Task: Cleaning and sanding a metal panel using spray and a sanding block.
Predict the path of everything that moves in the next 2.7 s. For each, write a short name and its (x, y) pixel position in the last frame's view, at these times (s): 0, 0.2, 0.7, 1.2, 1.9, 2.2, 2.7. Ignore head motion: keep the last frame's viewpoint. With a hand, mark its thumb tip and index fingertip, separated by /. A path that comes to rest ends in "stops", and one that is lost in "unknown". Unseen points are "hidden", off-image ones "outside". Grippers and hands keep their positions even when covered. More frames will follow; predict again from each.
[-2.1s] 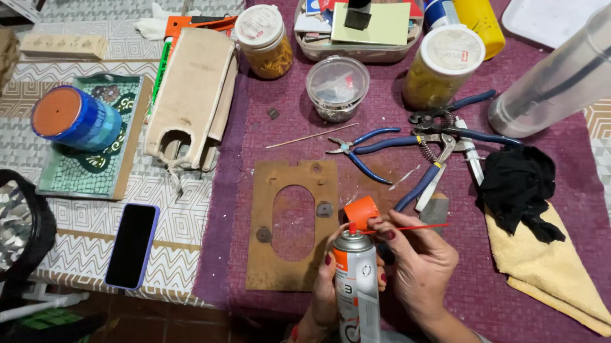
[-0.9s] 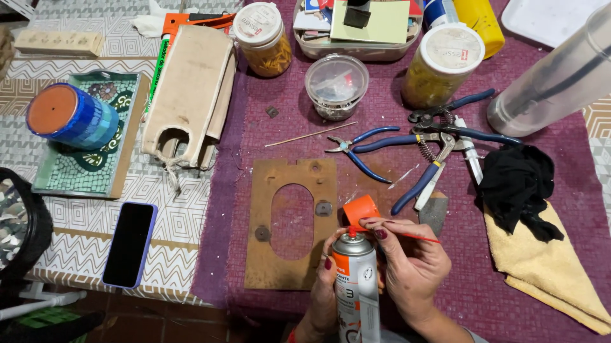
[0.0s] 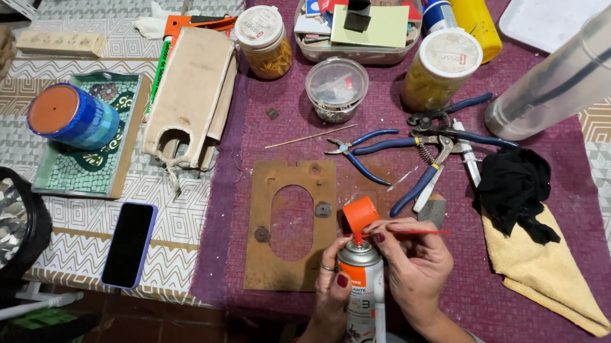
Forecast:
silver aerosol spray can: (363, 295) (364, 295) (364, 297) (366, 297) (367, 300) (335, 287) (343, 271)
thin red spray straw: (409, 232) (411, 231) (412, 242) (411, 235) (407, 233) (360, 208) (301, 216)
left hand: (347, 279)/(350, 240) (347, 278)/(351, 238) (354, 286)/(354, 234) (358, 285)/(356, 238) (361, 292)/(358, 242) (333, 277)/(289, 219) (335, 293)/(304, 258)
right hand: (377, 238)/(390, 229) (379, 240)/(378, 228) (379, 246)/(378, 232) (379, 244)/(392, 238) (378, 245)/(387, 236) (373, 268)/(380, 216) (359, 293)/(353, 223)

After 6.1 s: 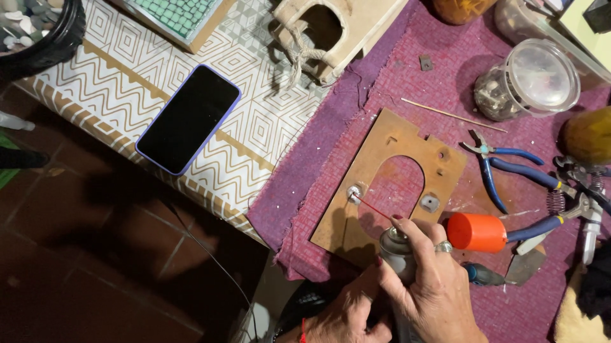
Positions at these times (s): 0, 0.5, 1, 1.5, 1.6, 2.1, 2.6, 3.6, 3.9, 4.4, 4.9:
silver aerosol spray can: (401, 267) (399, 265) (398, 265) (522, 312) (540, 316) (500, 335) outside outside (474, 331) (443, 308) (441, 303)
thin red spray straw: (376, 210) (376, 208) (376, 209) (530, 221) (547, 222) (447, 245) (587, 242) (474, 269) (440, 266) (417, 254) (415, 252)
rusty metal panel with oval cutout: (390, 192) (390, 192) (390, 192) (390, 192) (390, 192) (385, 199) (391, 210) (378, 192) (376, 195) (384, 194) (384, 194)
right hand: (381, 266)/(399, 222) (378, 265)/(396, 220) (379, 266)/(398, 220) (521, 293)/outside (544, 299)/outside (517, 305)/(466, 235) outside/(584, 247) (488, 341)/(527, 296) (450, 336)/(474, 290) (424, 320)/(443, 273) (420, 314)/(442, 268)

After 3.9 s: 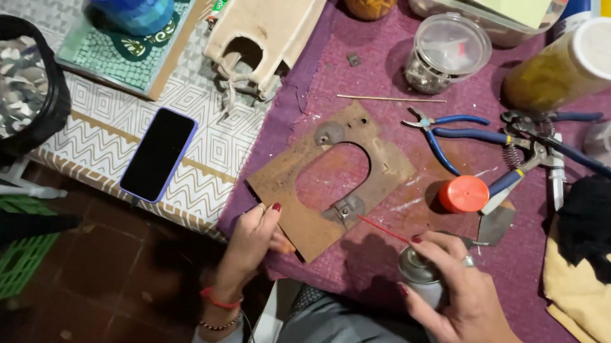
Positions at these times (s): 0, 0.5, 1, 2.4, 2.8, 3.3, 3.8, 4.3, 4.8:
silver aerosol spray can: (424, 284) (397, 269) (394, 265) (387, 263) (382, 268) (388, 267) (388, 266) (422, 269) (450, 284)
thin red spray straw: (386, 231) (367, 225) (365, 224) (360, 223) (357, 226) (365, 224) (362, 227) (384, 210) (445, 233)
left hand: (275, 208)/(283, 221) (292, 214)/(289, 219) (344, 261)/(340, 245) (342, 263)/(335, 244) (342, 263)/(334, 246) (341, 261)/(334, 248) (343, 262)/(335, 248) (359, 284)/(353, 257) (450, 268)/(479, 245)
right hand: (408, 294)/(415, 245) (385, 285)/(389, 237) (381, 280)/(387, 232) (377, 283)/(381, 234) (373, 283)/(375, 236) (379, 284)/(384, 235) (378, 284)/(384, 236) (398, 278)/(450, 210) (423, 289)/(491, 205)

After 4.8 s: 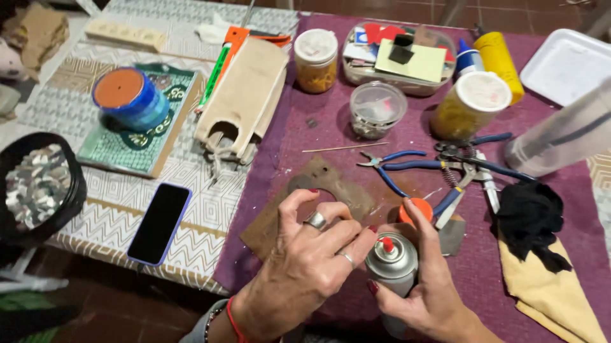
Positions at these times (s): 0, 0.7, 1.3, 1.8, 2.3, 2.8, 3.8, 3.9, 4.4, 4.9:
silver aerosol spray can: (392, 278) (445, 238) (333, 97) stops
thin red spray straw: (370, 233) (311, 213) (274, 221) (289, 215) (354, 215) (356, 237) (384, 241) (389, 246) (399, 250) (397, 254)
orange spray can cap: (416, 211) (416, 211) (416, 211) (416, 211) (412, 205) (405, 225) (401, 236) (402, 236) (397, 234) (395, 236)
left hand: (363, 253)/(376, 231) (312, 236)/(317, 222) (269, 221)/(265, 209) (280, 212)/(278, 202) (349, 227)/(357, 212) (378, 237)/(385, 233) (378, 250)/(389, 232) (380, 255)/(390, 242) (391, 263)/(404, 248) (387, 267)/(403, 254)
right hand: (377, 289)/(408, 208) (440, 261)/(471, 198) (320, 94)/(343, 35) (321, 104)/(350, 35) (413, 220)/(416, 189) (439, 222)/(414, 195) (428, 219)/(397, 207) (430, 219)/(397, 206) (414, 217)/(389, 207) (406, 221)/(383, 215)

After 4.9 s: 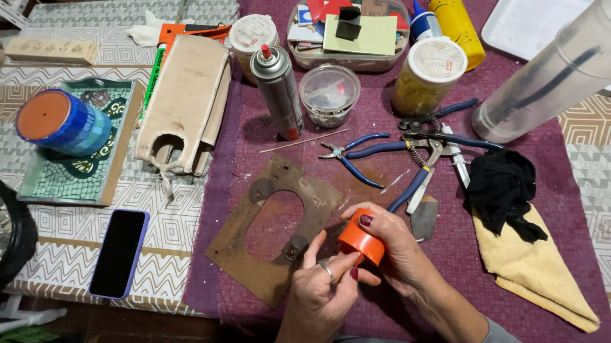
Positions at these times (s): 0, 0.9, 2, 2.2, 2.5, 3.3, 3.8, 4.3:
silver aerosol spray can: (279, 93) (279, 93) (279, 93) (279, 93) (279, 93) (286, 84) (289, 91) (291, 97)
thin red spray straw: (359, 261) (352, 269) (325, 254) (330, 188) (242, 32) hidden hidden hidden
orange spray can cap: (364, 236) (358, 239) (357, 223) (373, 160) outside (231, 41) (248, 45) (236, 57)
left hand: (350, 277)/(364, 261) (340, 282)/(362, 266) (331, 267)/(343, 257) (268, 219)/(265, 194) (299, 134)/(245, 93) (309, 98)/(281, 83) (306, 109)/(278, 86) (312, 102)/(286, 93)
right hand: (367, 223)/(345, 218) (359, 230)/(343, 224) (360, 222)/(349, 202) (387, 165)/(364, 139) (263, 1)/outside (256, 62)/(260, 31) (262, 70)/(267, 49) (254, 59)/(265, 42)

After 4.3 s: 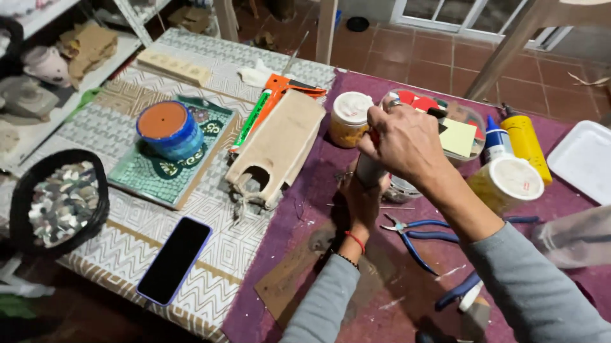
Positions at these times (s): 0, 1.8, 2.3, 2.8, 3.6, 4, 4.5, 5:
silver aerosol spray can: (370, 170) (226, 49) (270, 77) hidden hidden hidden hidden hidden
orange spray can cap: (372, 138) (211, 11) hidden hidden hidden hidden hidden hidden
rusty metal panel with oval cutout: (320, 276) (320, 276) (320, 276) (320, 276) (321, 286) (331, 289) (345, 279) (346, 270)
stubby black and blue screwdriver: (432, 338) hidden hidden outside (464, 335) (461, 330) outside (454, 322)
left hand: (387, 180)/(367, 165) (247, 74)/(225, 59) (273, 201)/(269, 161) outside/(305, 330) outside/(318, 331) outside/(346, 323) outside/(380, 323) outside/(375, 316)

